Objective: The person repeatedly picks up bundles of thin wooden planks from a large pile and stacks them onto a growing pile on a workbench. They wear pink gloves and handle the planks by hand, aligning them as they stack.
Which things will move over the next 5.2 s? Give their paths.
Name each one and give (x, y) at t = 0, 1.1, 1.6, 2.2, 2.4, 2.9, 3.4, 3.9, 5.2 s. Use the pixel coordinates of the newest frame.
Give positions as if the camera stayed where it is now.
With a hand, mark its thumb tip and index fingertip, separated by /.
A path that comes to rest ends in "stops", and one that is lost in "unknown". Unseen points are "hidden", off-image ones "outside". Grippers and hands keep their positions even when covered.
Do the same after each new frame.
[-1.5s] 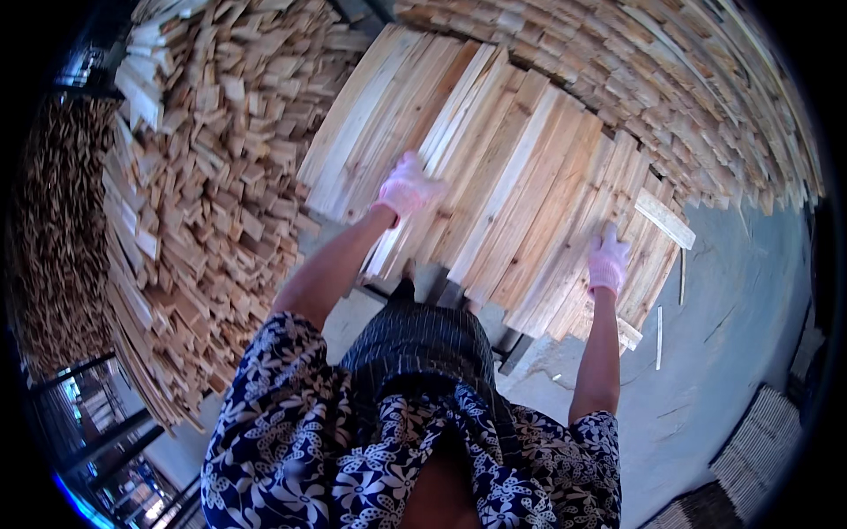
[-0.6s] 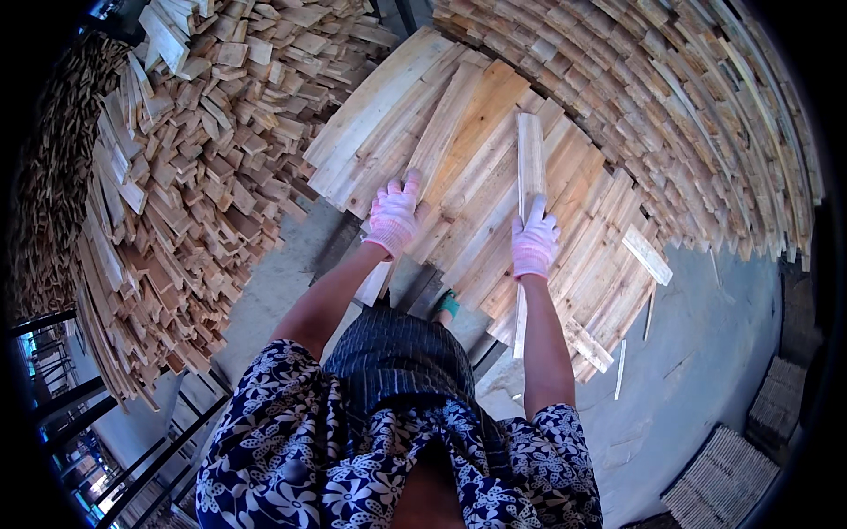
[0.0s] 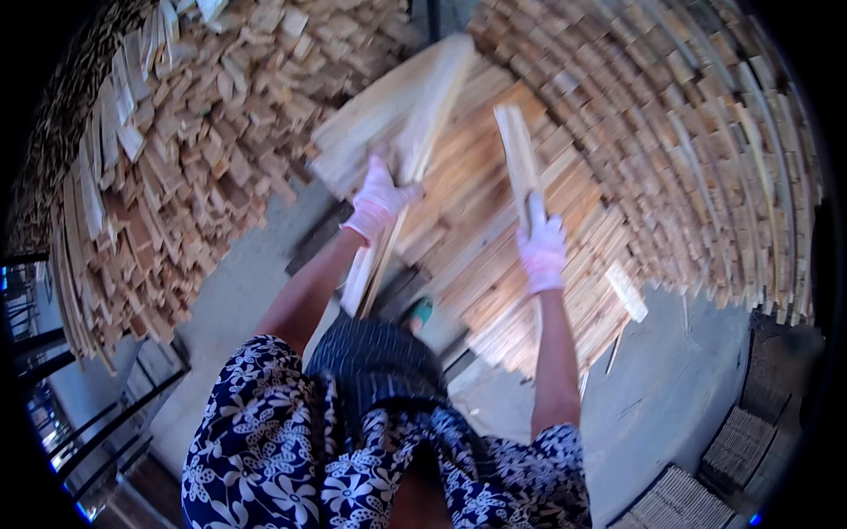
pale wooden plank: (528, 198) (515, 108) (493, 90) (506, 113) stops
pair of long wooden planks: (404, 172) (362, 275) (363, 214) (359, 207) (351, 199) (387, 157) (383, 167) (343, 184) (336, 193)
left hand: (414, 186)/(386, 153) (405, 328)/(407, 311) (415, 270)/(419, 255) (417, 282)/(421, 255) (407, 270)/(412, 253) (352, 152)/(330, 154) (316, 253)/(312, 252) (214, 314)/(216, 311) (75, 305)/(84, 291)
right hand: (520, 230)/(536, 194) (513, 122)/(514, 93) (455, 93)/(459, 71) (372, 109)/(382, 105) (363, 152)/(364, 123) (453, 250)/(467, 208) (440, 213)/(448, 181) (406, 223)/(408, 190) (91, 292)/(85, 276)

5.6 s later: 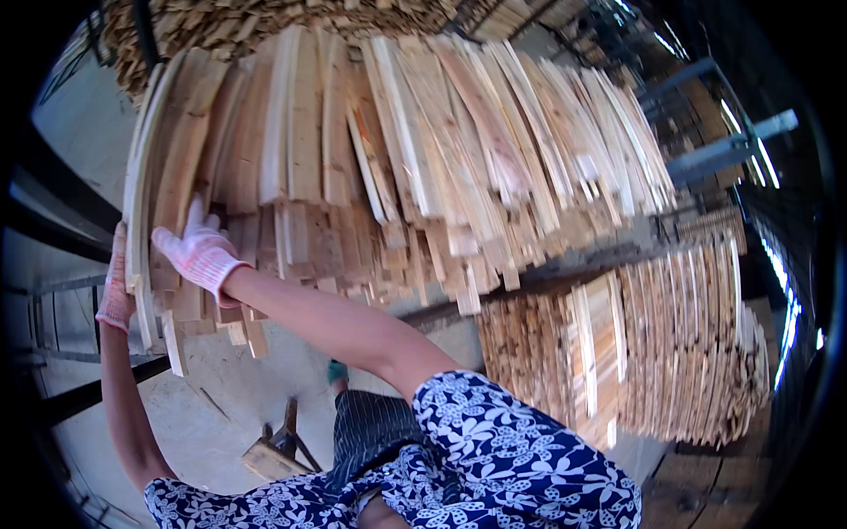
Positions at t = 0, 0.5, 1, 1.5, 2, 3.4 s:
large bundle of wooden planks: (172, 192) (190, 200) (192, 257) (221, 287) (232, 313) (315, 278)
left hand: (115, 230)/(142, 229) (122, 238)/(152, 239) (150, 269)/(179, 263) (184, 329)/(195, 328) (180, 334)/(208, 322) (212, 367)/(244, 313)
right hand: (161, 239)/(205, 199) (178, 249)/(222, 201) (210, 286)/(209, 253) (292, 317)/(276, 322) (277, 338)/(265, 336) (393, 395)/(400, 304)

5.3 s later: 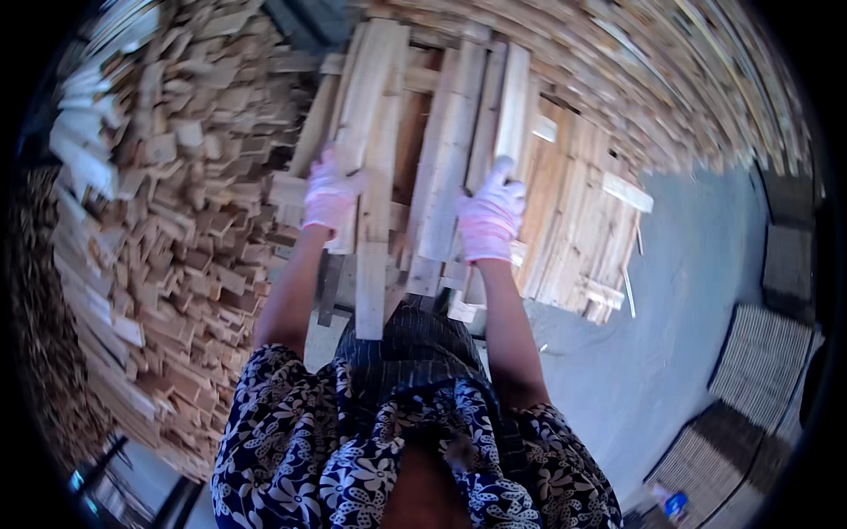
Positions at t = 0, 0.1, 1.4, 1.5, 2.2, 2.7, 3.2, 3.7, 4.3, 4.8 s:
pair of narrow wooden slats: hidden hidden (561, 211) (559, 207) (576, 222) (587, 230) (587, 230) (587, 230) (587, 230) (590, 240)
flat knotty wooden plank: hidden hidden (489, 196) (489, 196) (489, 196) (498, 202) (565, 224) (593, 233) (594, 240) (594, 240)
whitish wooden plank: hidden hidden (437, 158) (437, 160) (447, 168) (435, 182) (491, 185) (564, 220) (559, 210) (606, 249)
whitish wooden plank: hidden hidden hidden hidden hidden hidden hidden (456, 182) (449, 179) (559, 212)
left hand: (376, 181)/(333, 145) (368, 181)/(329, 147) (430, 209)/(404, 167) (436, 210)/(405, 167) (456, 238)/(421, 179) (441, 251)/(411, 192) (481, 267)/(458, 207) (547, 275)/(545, 235) (475, 235)/(447, 190) (559, 274)/(549, 229)
right hand: (469, 195)/(514, 170) (468, 193)/(514, 166) (572, 257)/(590, 222) (571, 251)/(588, 216) (575, 230)/(595, 215) (481, 209)/(515, 176) (551, 240)/(574, 208) (588, 234)/(599, 223) (535, 219)/(568, 201) (584, 262)/(608, 243)

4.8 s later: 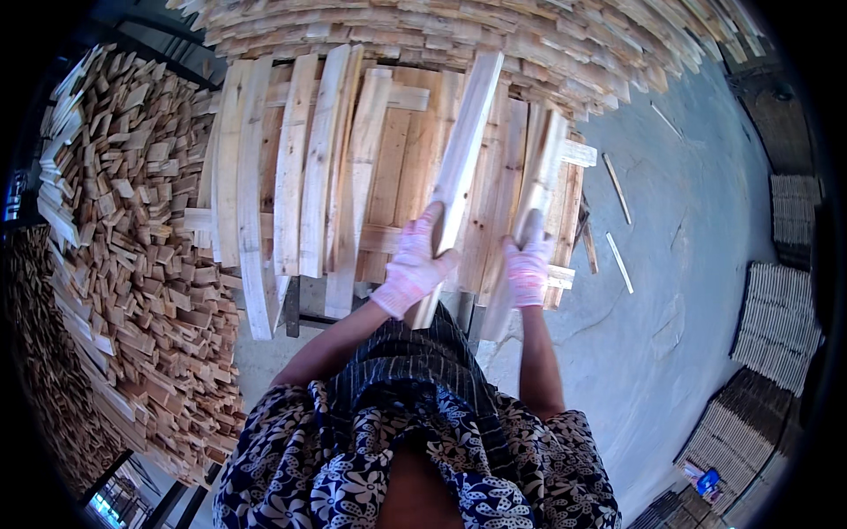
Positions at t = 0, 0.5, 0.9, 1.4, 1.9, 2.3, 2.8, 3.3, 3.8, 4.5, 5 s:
pair of narrow wooden slats: (535, 215) (536, 226) (574, 229) (561, 214) (561, 214) hidden hidden hidden hidden hidden hidden
whitish wooden plank: (457, 185) (499, 210) (524, 208) (524, 208) (524, 208) hidden hidden hidden hidden hidden hidden
tan wooden plank: (357, 185) (357, 185) (357, 185) (357, 185) (357, 185) (357, 185) (390, 200) (389, 198) (587, 222) (574, 210) hidden
yellow-edged wooden plank: (322, 159) (322, 159) (322, 159) (317, 152) (327, 164) (327, 164) (332, 155) (342, 163) (368, 152) (373, 181) (437, 182)
left hand: (451, 255)/(431, 205) (499, 268)/(493, 225) (531, 288)/(525, 256) (314, 219)/(286, 204) (354, 324)/(311, 301) (382, 329)/(375, 318) (362, 207)/(337, 165) (347, 222)/(321, 185) (369, 207)/(353, 175) (290, 301)/(254, 280) (308, 283)/(272, 251)
right hand: (508, 238)/(536, 211) (536, 224)/(548, 208) (566, 212)/(588, 199) (592, 239)/(604, 233) (579, 290)/(557, 285) (518, 215)/(527, 196) (389, 164)/(441, 147) (387, 198)/(429, 163) (577, 210)/(592, 196) (402, 173)/(433, 139) (418, 185)/(459, 147)

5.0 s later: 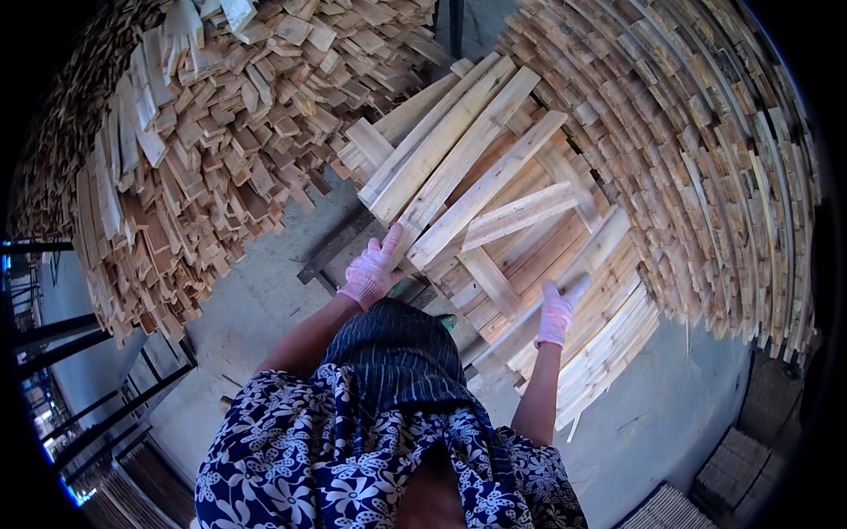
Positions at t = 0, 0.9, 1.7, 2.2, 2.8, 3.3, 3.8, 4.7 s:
yellow-edged wooden plank: (562, 291) (540, 252) (540, 252) (540, 252) hidden hidden hidden hidden
long pale wooden planks: (457, 161) (456, 179) (535, 256) (558, 355) (589, 285) (598, 270) (599, 270) (593, 243)
brownish wooden planks: (486, 188) (513, 204) (467, 238) (480, 175) (514, 228) (449, 388) (464, 402) (493, 398)
left hand: (404, 278)/(395, 226) (389, 299)/(393, 250) (447, 284)/(451, 242) (465, 221)/(479, 189) (525, 254)/(510, 190) (438, 383)/(435, 386) (450, 398)/(448, 403) (484, 395)/(485, 395)
right hand: (547, 280)/(586, 277) (473, 239)/(505, 240) (477, 325)/(519, 307) (513, 385)/(540, 381) (578, 345)/(597, 319) (607, 288)/(597, 259) (609, 290)/(601, 267) (614, 361)/(627, 361)

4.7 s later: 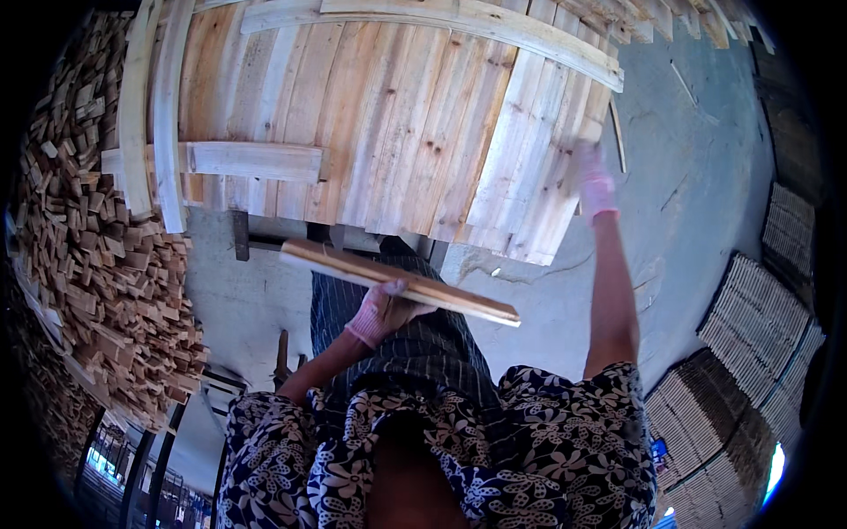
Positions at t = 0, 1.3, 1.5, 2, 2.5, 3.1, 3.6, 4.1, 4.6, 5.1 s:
brownish wooden planks: (400, 282) (345, 267) (403, 222) (377, 207) (327, 232) hidden hidden hidden hidden hidden
left hand: (402, 276)/(420, 267) (394, 276)/(409, 244) (337, 224)/(347, 213) (338, 201)/(345, 194) (141, 277)/(135, 274) (101, 357)/(108, 355) (90, 349)/(100, 333) (110, 364)/(114, 368) (101, 362)/(109, 343) (80, 364)/(80, 336)
right hand: (583, 131)/(607, 125) (455, 258)/(427, 212) (461, 226)/(430, 214) (460, 220)/(443, 203) (259, 260)/(250, 236) (67, 351)/(58, 317) (75, 341)/(64, 318) (99, 348)/(79, 328) (62, 288)/(57, 262) (65, 312)/(77, 292)

